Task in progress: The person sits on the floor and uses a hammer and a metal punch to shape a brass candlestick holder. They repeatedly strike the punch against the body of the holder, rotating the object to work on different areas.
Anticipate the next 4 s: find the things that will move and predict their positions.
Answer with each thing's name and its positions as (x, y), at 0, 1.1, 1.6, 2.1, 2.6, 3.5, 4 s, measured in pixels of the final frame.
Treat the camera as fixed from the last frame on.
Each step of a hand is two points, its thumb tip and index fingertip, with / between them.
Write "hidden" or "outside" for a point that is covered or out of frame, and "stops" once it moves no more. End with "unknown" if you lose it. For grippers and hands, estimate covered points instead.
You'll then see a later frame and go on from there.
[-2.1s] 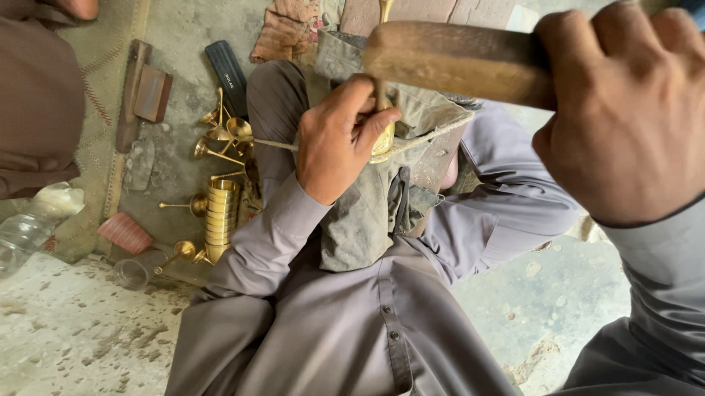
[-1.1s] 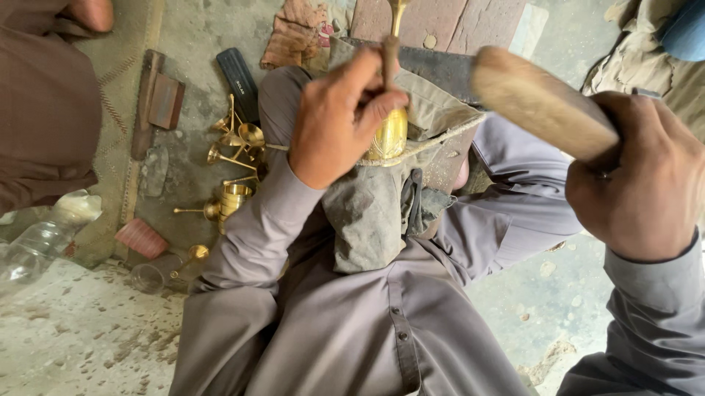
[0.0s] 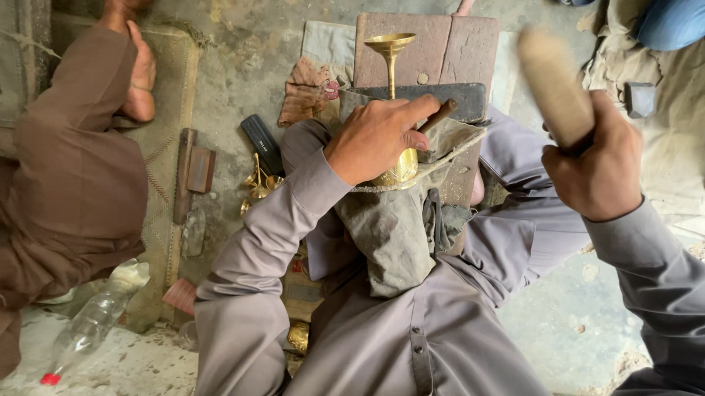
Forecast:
wooden mallet stick: (560, 97) (551, 81) (549, 57) (475, 74) (514, 59) (561, 79) (517, 163)
metal punch: (435, 119) (425, 116) (408, 113) (394, 114) (401, 100) (451, 102) (470, 139)
engraved goblet-shaped brass holder: (395, 130) (399, 118) (399, 116) (398, 108) (398, 102) (402, 103) (397, 110)
left hand: (432, 141)/(430, 111) (429, 139)/(420, 114) (418, 133)/(407, 105) (409, 125)/(392, 109) (418, 110)/(399, 105) (446, 124)/(444, 97) (456, 134)/(461, 130)
right hand: (560, 139)/(563, 104) (556, 123)/(556, 90) (563, 101)/(554, 57) (533, 64)/(518, 35) (593, 92)/(572, 43) (589, 117)/(571, 90) (516, 188)/(530, 164)

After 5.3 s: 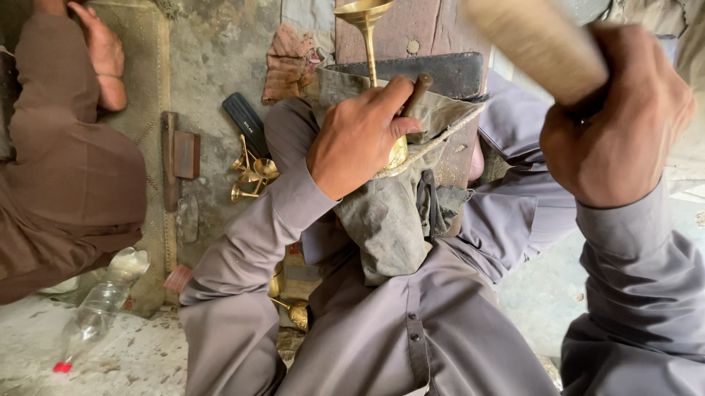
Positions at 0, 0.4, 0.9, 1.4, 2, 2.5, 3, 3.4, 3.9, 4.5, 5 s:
wooden mallet stick: (551, 53) (496, 84) (628, 106) (573, 203) (581, 211) (578, 228) (592, 162) (450, 79) (451, 76) (499, 96) (565, 86)
metal punch: (415, 98) (388, 114) (328, 134) (299, 166) (311, 171) (317, 159) (348, 127) (358, 128) (363, 129) (387, 121) (381, 114)
engraved goblet-shaped brass holder: (379, 108) (381, 116) (356, 113) (356, 113) (356, 113) (356, 113) (346, 145) (354, 137) (357, 134) (362, 128) (364, 127)
left hand: (420, 123)/(404, 97) (405, 127)/(386, 106) (349, 142)/(335, 142) (317, 168)/(306, 167) (325, 177)/(315, 169) (340, 167)/(320, 152) (369, 143)/(347, 123) (374, 139)/(353, 117) (379, 142)/(358, 119) (396, 145)/(387, 116) (392, 137)/(374, 116)
right hand: (600, 104)/(588, 65) (597, 101)/(565, 66) (596, 159)/(627, 144) (541, 200)/(549, 196) (548, 202)/(553, 202) (545, 219)/(552, 219) (542, 192)/(573, 166) (521, 68)/(500, 37) (530, 69)/(493, 32) (554, 109)/(546, 66) (589, 129)/(605, 86)

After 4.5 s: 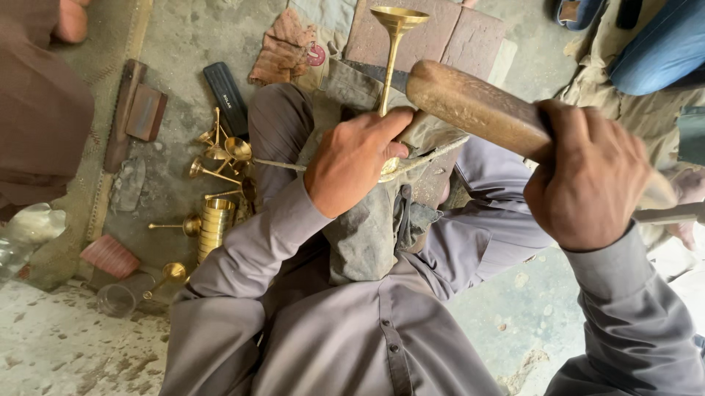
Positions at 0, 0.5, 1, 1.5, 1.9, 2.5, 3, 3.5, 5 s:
wooden mallet stick: (512, 123) (567, 127) (524, 106) (505, 78) (481, 116) (509, 181) (558, 179) (565, 114) (570, 102)
metal punch: (405, 121) (404, 113) (414, 115) (390, 109) (377, 123) (313, 103) (430, 105) (430, 113) (424, 115)
engraved goblet-shaped brass holder: (383, 121) (386, 121) (386, 120) (387, 118) (381, 118) (384, 106) (394, 105) (401, 107) (398, 110)
left hand: (407, 147)/(407, 117) (408, 137)/(396, 113) (409, 141)/(404, 109) (404, 134)/(388, 109) (386, 123)/(371, 116) (341, 119)/(324, 103) (435, 129)/(439, 94) (434, 133)/(440, 99) (429, 136)/(431, 106)
right hand: (553, 145)/(562, 106) (575, 168)/(603, 134) (569, 131)/(582, 95) (585, 119)/(567, 74) (578, 155)/(555, 111) (492, 197)/(510, 181) (512, 206)/(536, 195) (561, 152)/(590, 121) (525, 105)/(539, 90)

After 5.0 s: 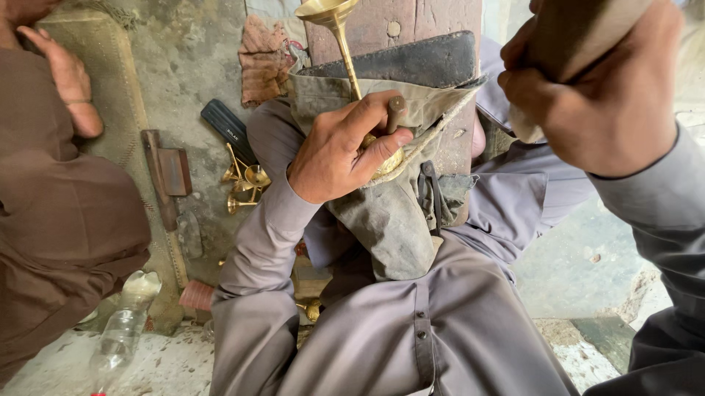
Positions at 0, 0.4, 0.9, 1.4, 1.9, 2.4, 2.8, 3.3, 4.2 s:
wooden mallet stick: (573, 44) (475, 67) (488, 64) (505, 76) (459, 95) (510, 60) (527, 55) (578, 54) (450, 79)
metal punch: (392, 117) (390, 124) (391, 117) (395, 130) (394, 139) (395, 138) (392, 135) (395, 133) (389, 136)
left hand: (406, 139)/(397, 103) (405, 140)/(394, 109) (405, 141)/(396, 116) (411, 147)/(399, 117) (409, 150)/(402, 124) (406, 157)/(400, 125) (405, 155)/(400, 124) (407, 155)/(401, 119) (402, 158)/(399, 128)
right hand: (508, 69)/(519, 46) (511, 86)/(521, 61) (542, 84)/(537, 50) (555, 115)/(595, 78) (529, 83)/(537, 51) (516, 108)/(528, 69) (505, 100)/(507, 74) (503, 104)/(517, 72) (502, 100)/(517, 70)

